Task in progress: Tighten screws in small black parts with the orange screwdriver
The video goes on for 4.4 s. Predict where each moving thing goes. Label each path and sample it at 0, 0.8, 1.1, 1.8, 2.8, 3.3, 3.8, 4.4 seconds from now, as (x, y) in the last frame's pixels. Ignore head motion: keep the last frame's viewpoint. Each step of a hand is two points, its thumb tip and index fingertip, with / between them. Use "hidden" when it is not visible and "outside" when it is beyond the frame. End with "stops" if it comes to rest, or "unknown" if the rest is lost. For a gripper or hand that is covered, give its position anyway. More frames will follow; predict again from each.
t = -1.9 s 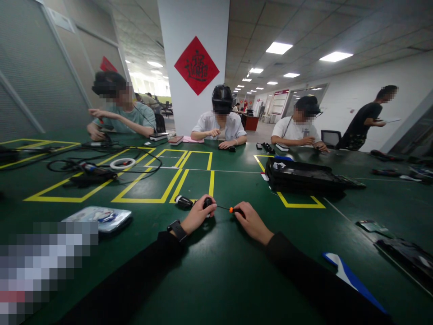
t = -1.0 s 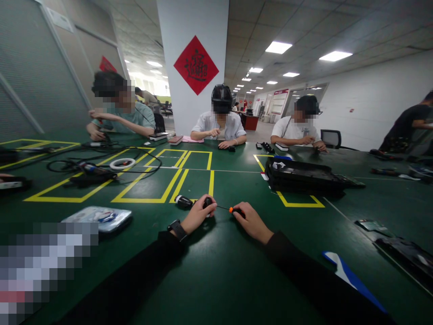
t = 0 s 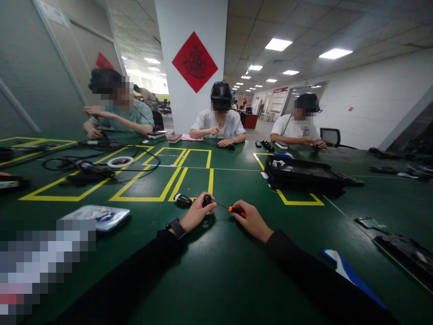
right hand: (235, 214)/(234, 210) (236, 213)/(235, 209) (235, 214)/(234, 210) (234, 217)/(231, 211) (236, 216)/(234, 206) (240, 210)/(241, 204) (241, 213)/(243, 206) (236, 213)/(233, 205)

